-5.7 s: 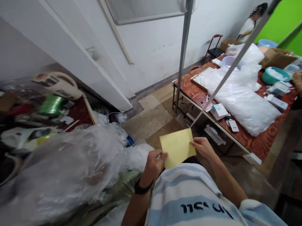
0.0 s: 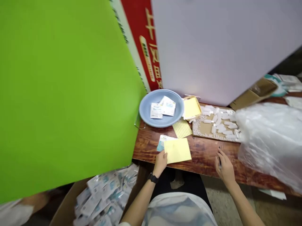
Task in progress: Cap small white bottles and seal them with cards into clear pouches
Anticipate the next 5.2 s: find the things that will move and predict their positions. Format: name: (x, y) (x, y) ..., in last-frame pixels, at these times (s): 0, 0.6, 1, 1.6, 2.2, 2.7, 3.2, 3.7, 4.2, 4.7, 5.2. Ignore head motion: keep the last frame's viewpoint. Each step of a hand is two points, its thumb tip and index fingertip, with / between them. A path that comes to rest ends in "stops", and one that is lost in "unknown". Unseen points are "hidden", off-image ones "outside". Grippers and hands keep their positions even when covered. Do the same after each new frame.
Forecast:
yellow paper sheet: (177, 151) (180, 155) (182, 158) (183, 157) (182, 155) (182, 155) (182, 155) (182, 155) (183, 157) (197, 157) (197, 156)
black pen: (219, 158) (199, 186) (195, 157) (200, 155) (195, 157) (195, 157) (196, 157) (198, 156) (204, 157) (204, 162) (202, 162)
left hand: (167, 153)/(168, 155) (179, 163)/(180, 156) (183, 169)/(184, 160) (182, 169)/(184, 160) (183, 168)/(188, 159) (183, 168)/(188, 159) (183, 168)/(188, 160) (182, 168)/(188, 159) (175, 173)/(175, 164) (189, 172)/(191, 162) (189, 171)/(191, 162)
right hand: (214, 158)/(213, 155) (194, 174)/(194, 174) (188, 153)/(190, 156) (194, 152)/(194, 155) (187, 155)/(188, 157) (188, 157)/(189, 158) (190, 156)/(191, 158) (191, 156)/(192, 158) (196, 151)/(197, 152) (197, 160)/(198, 161) (195, 161)/(195, 162)

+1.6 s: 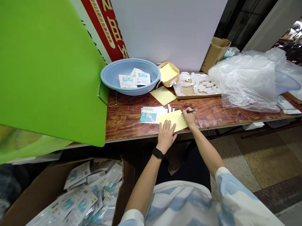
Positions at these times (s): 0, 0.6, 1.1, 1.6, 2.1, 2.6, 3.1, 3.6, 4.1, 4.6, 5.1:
yellow paper sheet: (173, 121) (171, 121) (171, 121) (172, 121) (172, 120) (173, 121) (187, 115) stops
black pen: (189, 112) (185, 114) (185, 114) (186, 114) (188, 112) (194, 111) (196, 114) (194, 116) (194, 117) stops
left hand: (176, 134)/(175, 125) (176, 134)/(179, 122) (176, 134)/(179, 123) (176, 134)/(179, 123) (176, 134)/(179, 123) (169, 140)/(167, 131) (184, 133)/(183, 124) stops
right hand: (182, 111)/(184, 114) (177, 116)/(179, 118) (178, 117)/(180, 119) (180, 115)/(182, 117) (181, 116)/(183, 118) (185, 109)/(186, 111) (188, 115)/(189, 117) (186, 118)/(187, 120) (187, 120)/(188, 122) (189, 118)/(190, 120) (189, 118)/(191, 120)

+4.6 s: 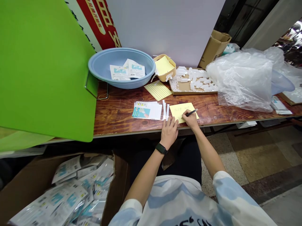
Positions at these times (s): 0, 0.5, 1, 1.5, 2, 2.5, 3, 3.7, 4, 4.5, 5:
yellow paper sheet: (182, 112) (182, 112) (182, 112) (183, 112) (183, 113) (183, 112) (183, 113) (184, 113) (183, 111) (186, 117) (185, 119)
black pen: (191, 113) (191, 113) (191, 113) (198, 112) (199, 112) (200, 112) (203, 112) (124, 115) (99, 107) stops
left hand: (177, 130)/(178, 120) (176, 130)/(178, 120) (177, 130)/(178, 120) (177, 129)/(178, 120) (177, 129)/(178, 120) (176, 130)/(178, 120) (176, 130)/(177, 120) (178, 129)/(177, 121) (181, 130)/(181, 121) (184, 111)/(186, 110) (187, 111)/(186, 105)
right hand: (183, 115)/(185, 117) (184, 115)/(185, 117) (185, 115)/(186, 117) (190, 114)/(191, 116) (191, 114)/(192, 116) (193, 113)/(194, 115) (195, 111)/(196, 113) (137, 115)/(125, 107) (177, 114)/(179, 108) (188, 113)/(188, 105) (189, 106)/(188, 108)

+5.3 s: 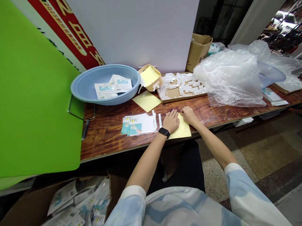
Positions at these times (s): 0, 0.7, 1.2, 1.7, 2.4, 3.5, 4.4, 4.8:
left hand: (179, 118)/(178, 112) (178, 119)/(178, 112) (177, 119)/(177, 112) (178, 119)/(178, 112) (182, 120)/(176, 111) (182, 124)/(178, 112) (178, 120)/(178, 112) (178, 120)/(178, 112)
right hand: (181, 113)/(180, 114) (182, 114)/(178, 115) (183, 117)/(178, 119) (183, 122)/(179, 119) (181, 117)/(179, 117) (187, 117)/(181, 117) (191, 123)/(184, 124) (192, 129)/(187, 132)

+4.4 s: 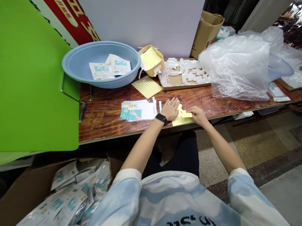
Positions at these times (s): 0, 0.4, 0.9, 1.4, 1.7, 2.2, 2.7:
yellow paper sheet: (178, 116) (177, 116) (179, 116) (177, 111) (177, 117) (184, 73) outside
ragged yellow paper strip: (187, 116) (188, 120) (201, 153) (208, 125) (201, 113) (197, 98) outside
left hand: (178, 109)/(179, 101) (178, 109)/(179, 101) (178, 109)/(179, 101) (178, 125)/(178, 115) (168, 122)/(175, 120) (179, 81)/(181, 87) outside
right hand: (191, 113)/(185, 114) (191, 119)/(187, 121) (199, 143)/(196, 144) (214, 121)/(213, 120) (203, 111)/(203, 111) (201, 86)/(198, 98) outside/(290, 62)

